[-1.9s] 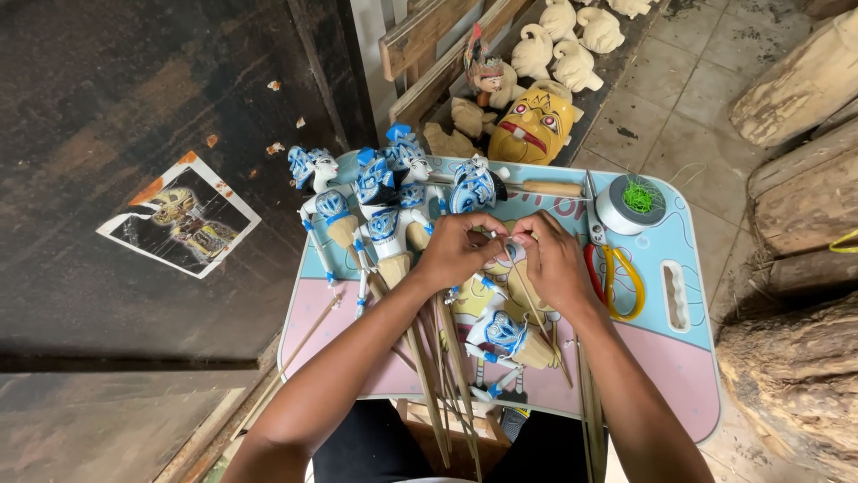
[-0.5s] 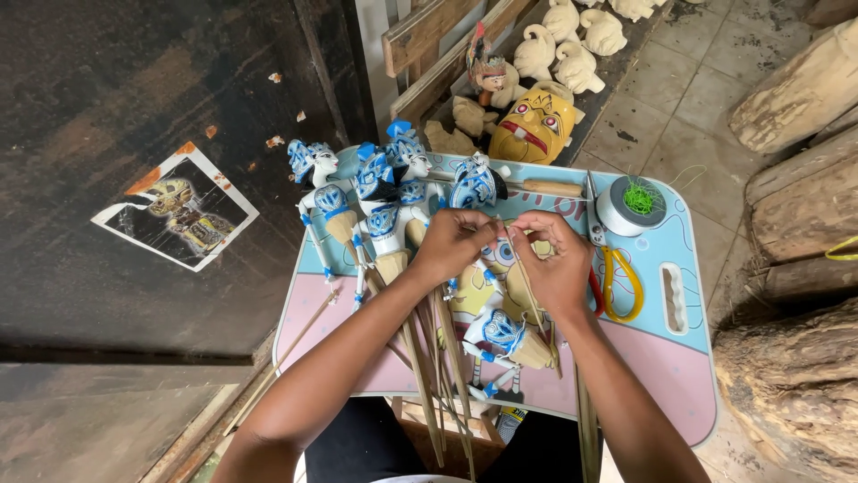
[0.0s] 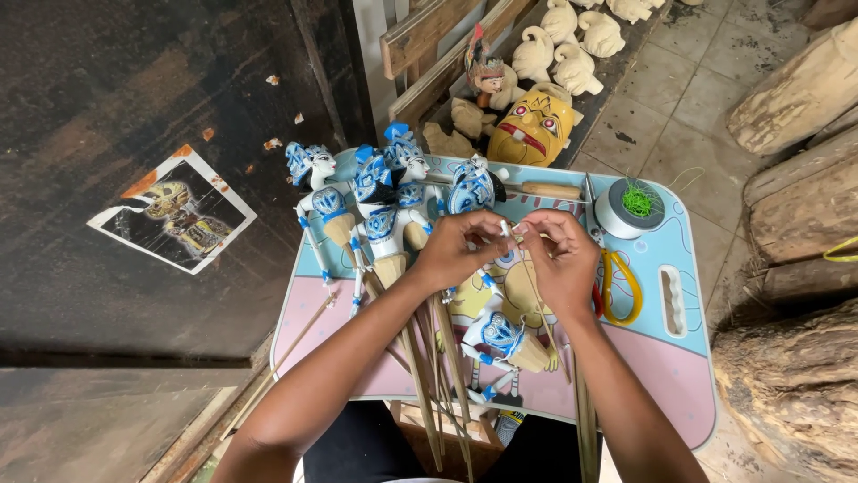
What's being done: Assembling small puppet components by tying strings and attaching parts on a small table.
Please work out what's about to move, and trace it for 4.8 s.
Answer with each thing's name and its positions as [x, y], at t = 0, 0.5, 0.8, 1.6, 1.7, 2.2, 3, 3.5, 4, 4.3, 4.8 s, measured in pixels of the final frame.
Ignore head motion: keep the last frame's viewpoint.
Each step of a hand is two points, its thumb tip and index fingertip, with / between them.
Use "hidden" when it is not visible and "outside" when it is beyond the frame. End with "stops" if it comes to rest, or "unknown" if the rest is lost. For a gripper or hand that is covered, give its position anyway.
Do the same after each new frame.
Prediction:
headless blue and white puppet torso with jointed arms: [507, 338] [495, 322] stops
thin wooden control rod: [543, 317] [542, 321] [556, 327] [520, 321] [520, 320] [498, 323] [498, 327] [451, 324] [444, 163] [427, 178] [418, 195]
left hand: [507, 246]/[507, 229] [503, 241]/[514, 225] [502, 236]/[517, 221] [506, 239]/[516, 215] [506, 239]/[519, 219] [501, 234]/[509, 229] [507, 244]/[515, 240] [510, 253]/[515, 228] [472, 202]/[498, 205] [501, 220]/[497, 225] [503, 227]/[499, 229]
right hand: [526, 224]/[531, 217] [529, 225]/[526, 219] [528, 226]/[523, 219] [516, 234]/[520, 224] [518, 233]/[521, 222] [518, 232]/[531, 228] [519, 230]/[529, 227] [539, 223]/[539, 220] [528, 228]/[531, 224] [518, 233]/[524, 228] [505, 236]/[510, 239]

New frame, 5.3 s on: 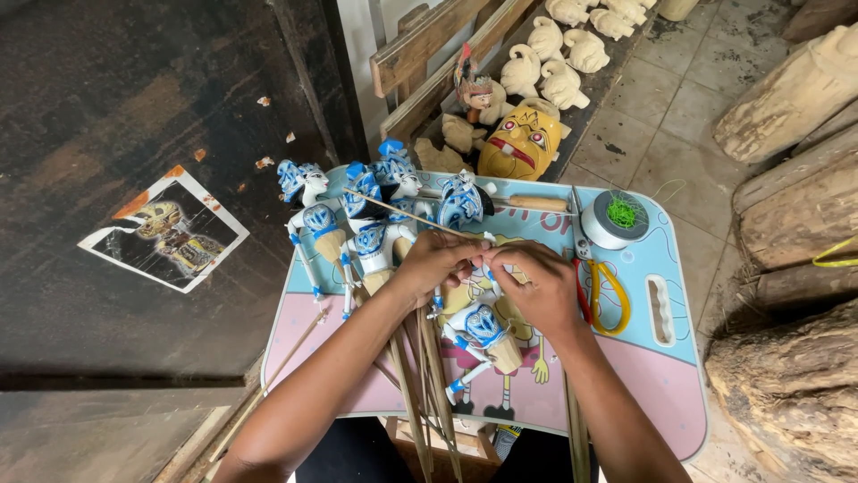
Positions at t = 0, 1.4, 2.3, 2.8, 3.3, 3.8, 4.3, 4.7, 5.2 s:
headless blue and white puppet torso with jointed arms: [488, 331] [490, 328] [489, 329] [492, 327] [500, 345] [500, 353] [492, 338] [491, 286] [490, 269]
thin wooden control rod: [409, 216] [481, 144] [527, 172] [569, 148] [537, 186] [534, 186] [545, 154] [632, 136] [665, 187]
left hand: [487, 246]/[486, 252] [487, 247]/[488, 245] [478, 236]/[492, 230] [455, 223]/[472, 216] [453, 222]/[471, 216] [473, 239]/[493, 232] [489, 252]/[496, 231] [486, 249]/[482, 227] [503, 295]/[484, 242]
right hand: [490, 251]/[488, 266] [498, 244]/[496, 238] [526, 244]/[522, 229] [559, 228]/[560, 214] [543, 240]/[540, 225] [526, 257]/[521, 239] [525, 246]/[523, 221] [560, 225]/[563, 205] [547, 242]/[539, 226]

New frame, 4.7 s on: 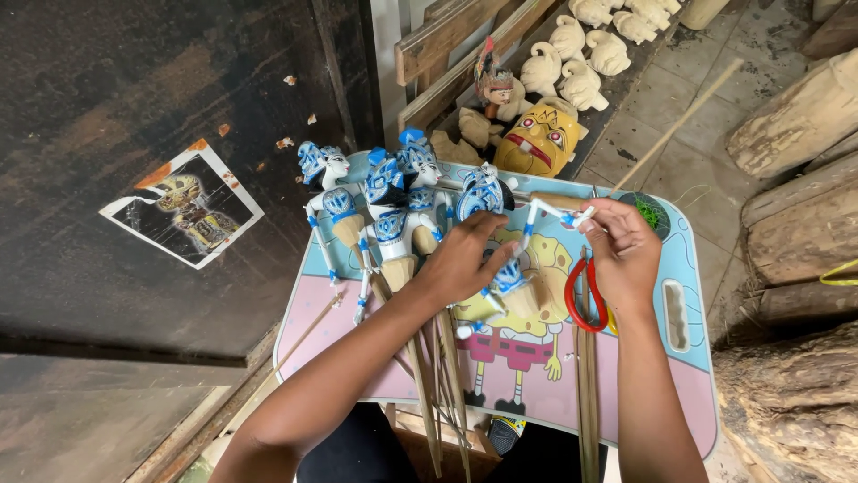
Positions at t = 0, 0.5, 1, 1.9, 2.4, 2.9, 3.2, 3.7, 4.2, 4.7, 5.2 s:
headless blue and white puppet torso with jointed arms: [512, 279] [514, 262] [509, 251] stops
thin wooden control rod: [669, 134] [702, 187] [635, 312] [570, 385] [559, 400] [550, 404] [529, 403] stops
left hand: [511, 242]/[507, 219] [525, 288]/[507, 235] [517, 276]/[504, 219] [525, 288]/[539, 257] [523, 289]/[540, 257] [522, 288]/[539, 259] [522, 291]/[539, 262] [524, 288]/[541, 250] [513, 261]/[524, 215] [458, 209]/[477, 180] [451, 211]/[479, 184]
right hand: [586, 222]/[591, 201] [572, 238]/[567, 221] [559, 268]/[545, 271] [573, 350]/[530, 320] [572, 368]/[538, 324] [547, 371]/[533, 354] [533, 366]/[532, 363] [532, 353]/[546, 356] [561, 280]/[561, 273] [519, 215]/[520, 210] [550, 206]/[545, 203]

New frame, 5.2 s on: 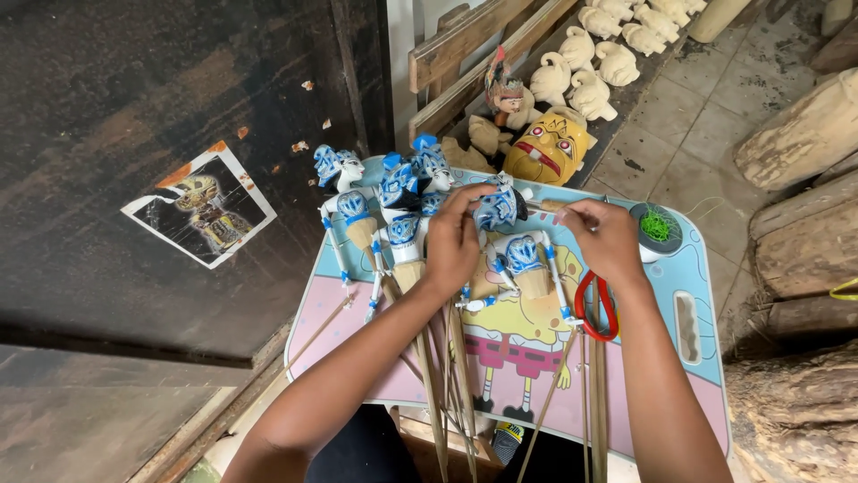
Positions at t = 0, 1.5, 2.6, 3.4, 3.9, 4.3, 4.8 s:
headless blue and white puppet torso with jointed arms: [526, 259] [547, 255] [540, 260] [549, 259] stops
small ball of white string: hidden hidden [481, 201] [541, 235] [584, 219] [607, 216] [657, 210]
left hand: [466, 216]/[495, 190] [489, 229]/[500, 224] [471, 198]/[475, 179] [533, 251]/[531, 218] [510, 220]/[515, 210] [489, 202]/[495, 197] [479, 196]/[483, 192]
right hand: [563, 213]/[558, 211] [533, 251]/[533, 245] [513, 269]/[516, 247] [536, 242]/[536, 231] [582, 218]/[568, 221] [602, 215]/[589, 213] [655, 214]/[643, 211]

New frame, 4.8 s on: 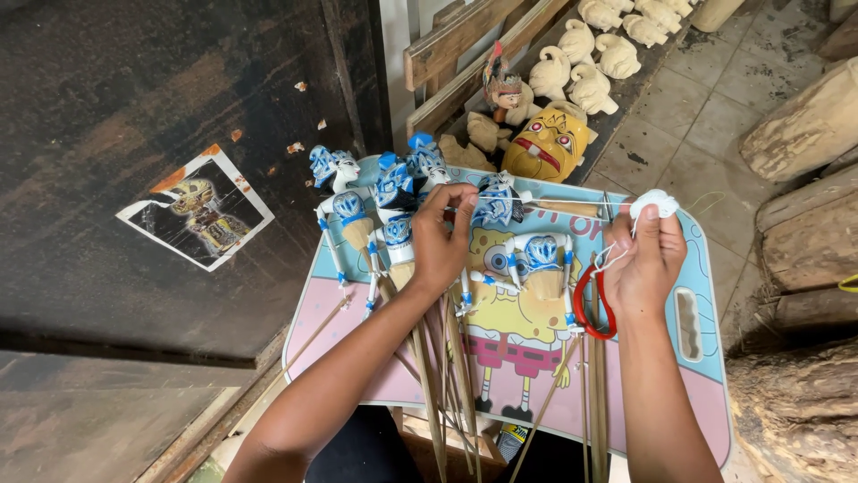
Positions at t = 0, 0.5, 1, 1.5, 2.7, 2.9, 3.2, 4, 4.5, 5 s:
small ball of white string: [653, 205] [554, 223] hidden hidden hidden hidden hidden hidden hidden hidden
scissors with red and yellow handles: [611, 267] [611, 267] [611, 267] [608, 266] [606, 269] [611, 269] [621, 257] [575, 292] [559, 269] [560, 260]
left hand: [471, 195]/[475, 190] [465, 208]/[489, 199] [476, 213]/[499, 205] [479, 211]/[497, 205] [473, 205]/[497, 193] [470, 203]/[493, 193] [467, 202]/[488, 196] [461, 201]/[481, 195] [455, 199]/[476, 193] [499, 222]/[503, 232]
right hand: [651, 209]/[639, 206] [562, 224]/[574, 207] [597, 252]/[607, 239] [598, 291]/[623, 263] [582, 297]/[615, 269] [594, 291]/[606, 272] [594, 264]/[601, 271] [622, 271]/[556, 314] [584, 234]/[527, 279] [568, 242]/[523, 266]

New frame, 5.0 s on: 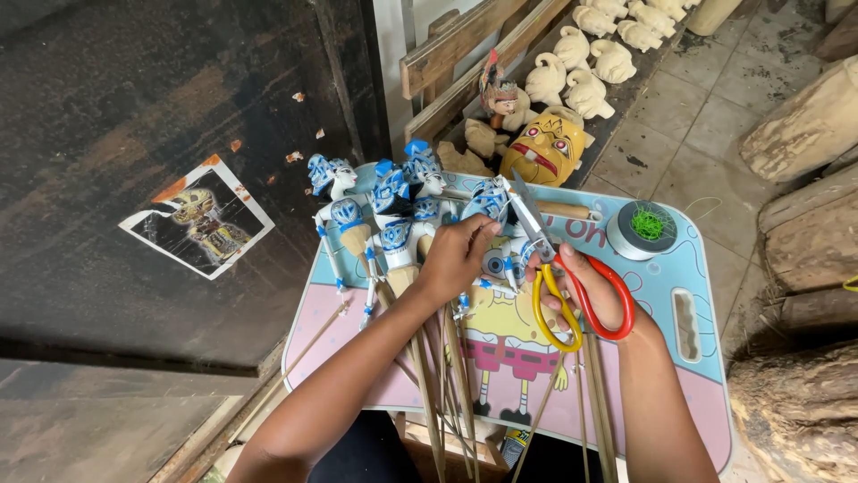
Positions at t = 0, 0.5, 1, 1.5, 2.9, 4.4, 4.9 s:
scissors with red and yellow handles: [551, 260] [570, 247] [546, 262] [551, 255] [539, 270] [587, 270] [591, 262]
left hand: [494, 224]/[498, 235] [491, 244]/[492, 243] [448, 236]/[458, 255] [453, 233]/[466, 228] [485, 227]/[493, 245] [491, 220]/[495, 210] [495, 229]/[498, 224]
right hand: [561, 243]/[519, 268] [604, 221]/[542, 247] [576, 239]/[519, 272] [579, 233]/[528, 257] [584, 246]/[510, 281] [587, 286]/[585, 242] [598, 276]/[597, 254]

